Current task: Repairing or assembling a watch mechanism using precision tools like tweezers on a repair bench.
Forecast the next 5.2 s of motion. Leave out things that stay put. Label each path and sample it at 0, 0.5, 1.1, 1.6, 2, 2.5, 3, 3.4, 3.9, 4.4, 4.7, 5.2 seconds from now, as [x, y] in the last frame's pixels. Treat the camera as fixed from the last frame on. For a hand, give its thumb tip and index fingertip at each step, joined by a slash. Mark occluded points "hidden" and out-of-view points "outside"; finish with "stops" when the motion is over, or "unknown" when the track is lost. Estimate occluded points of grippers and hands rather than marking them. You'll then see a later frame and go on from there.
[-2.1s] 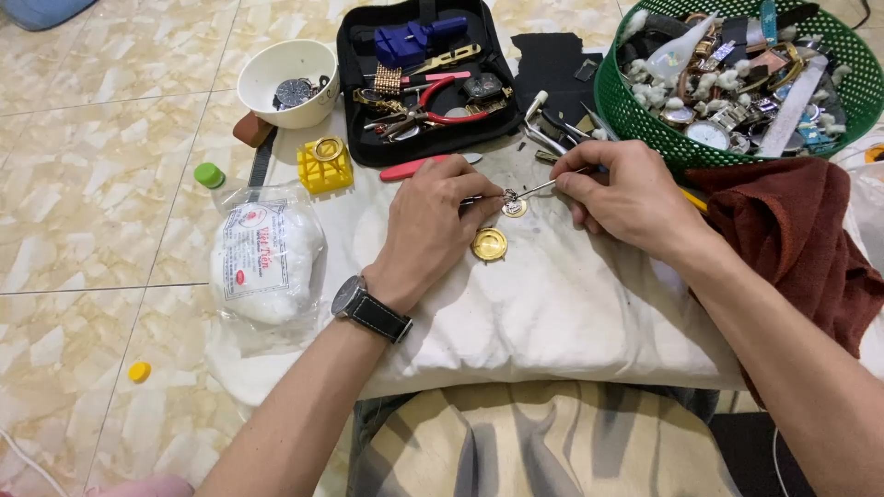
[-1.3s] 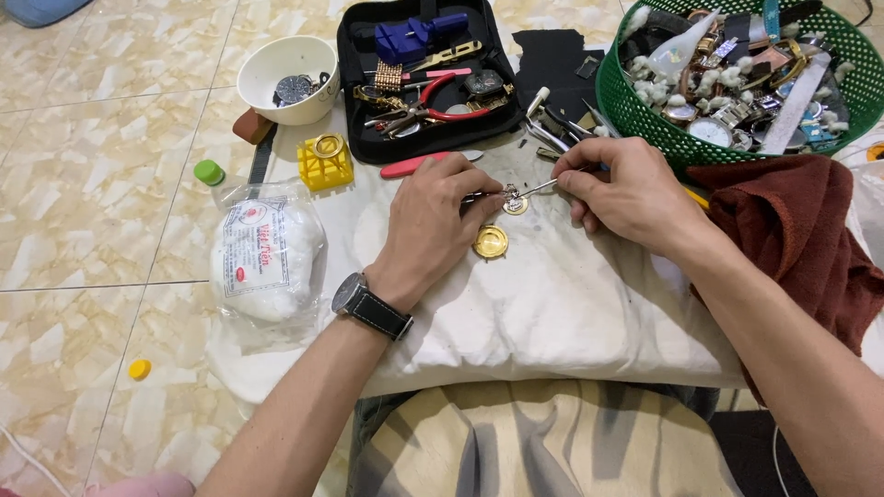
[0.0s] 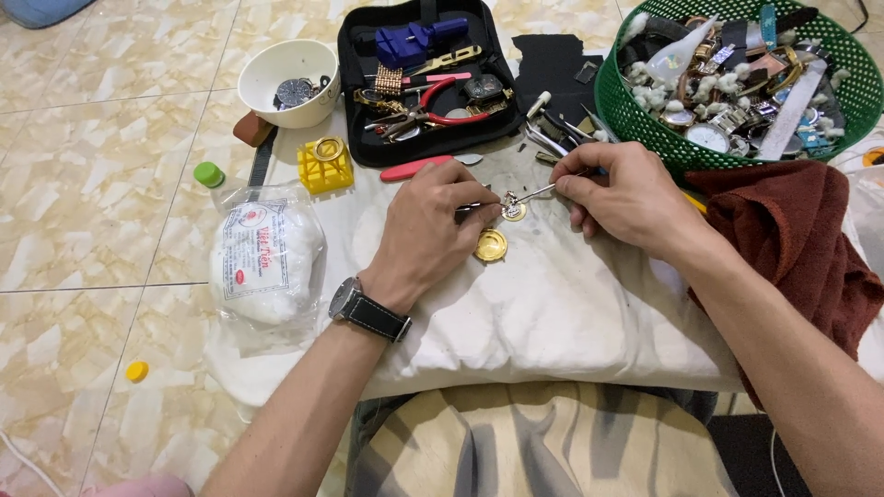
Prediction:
right hand: [564, 183]/[553, 188] [565, 185]/[553, 189] [567, 188]/[556, 191] [568, 187]/[556, 193] [572, 185]/[560, 189] [564, 187]/[557, 185] [550, 203]/[542, 189] [553, 179]/[540, 170] [542, 189]/[534, 177] stops

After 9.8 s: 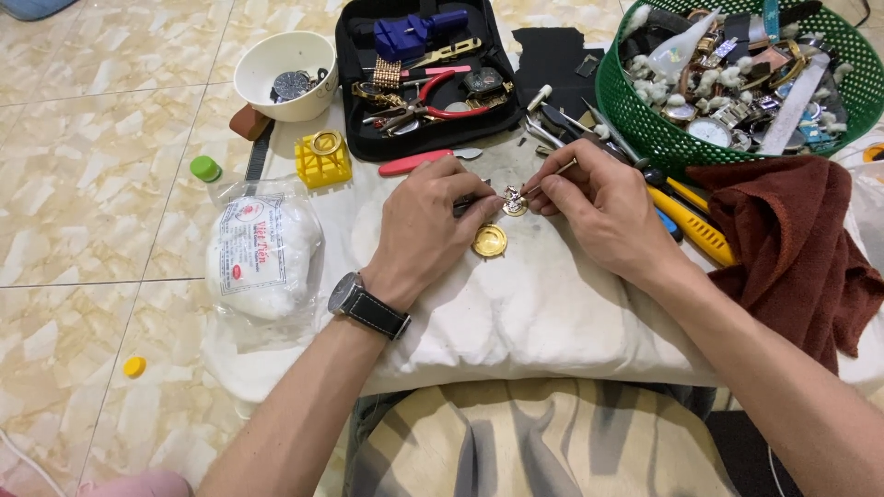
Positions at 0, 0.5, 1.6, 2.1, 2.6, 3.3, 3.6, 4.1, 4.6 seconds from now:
thin silver precision screwdriver: [550, 177] [548, 178] [531, 168] [520, 166] [513, 168] [529, 165] [529, 165] [524, 166] [518, 166]
right hand: [551, 179]/[537, 176] [549, 180]/[535, 177] [533, 171]/[537, 112] [532, 170]/[532, 128] [513, 168]/[516, 130] [534, 156]/[536, 131] [533, 152]/[540, 130] [524, 164]/[537, 115] [513, 164]/[520, 126]

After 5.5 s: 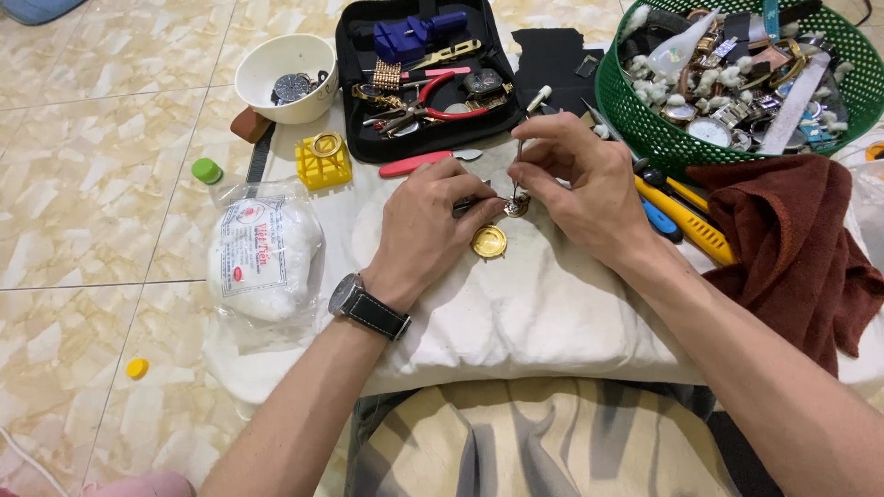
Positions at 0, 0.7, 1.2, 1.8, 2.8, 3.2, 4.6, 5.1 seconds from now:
thin silver precision screwdriver: [518, 167] [521, 164] [519, 164] [520, 165] [528, 168] [526, 166] [546, 168] [545, 169]
right hand: [519, 167]/[514, 129] [520, 168]/[526, 125] [520, 166]/[522, 126] [518, 165]/[524, 128] [530, 148]/[538, 140] [525, 156]/[534, 137] [558, 152]/[562, 147] [552, 155]/[554, 148]

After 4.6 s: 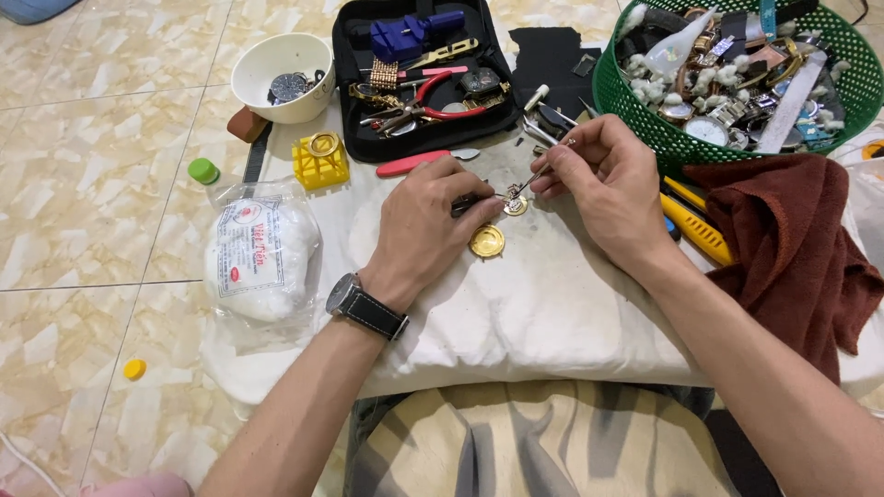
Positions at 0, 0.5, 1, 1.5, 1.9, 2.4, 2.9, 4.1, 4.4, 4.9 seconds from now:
right hand: [555, 151]/[559, 147] [549, 154]/[550, 148] [542, 162]/[550, 143] stops

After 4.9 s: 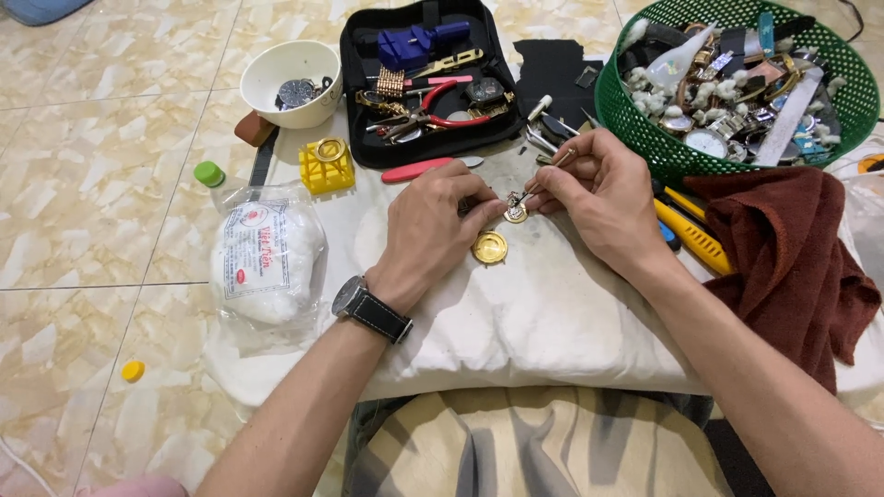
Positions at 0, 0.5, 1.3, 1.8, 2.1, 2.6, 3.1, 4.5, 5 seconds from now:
right hand: [541, 170]/[548, 160] [545, 169]/[549, 160] [542, 170]/[547, 160] [544, 169]/[549, 159] [548, 161]/[555, 152] [541, 164]/[548, 152] [550, 162]/[554, 153] [535, 180]/[531, 173] [538, 176]/[531, 173]

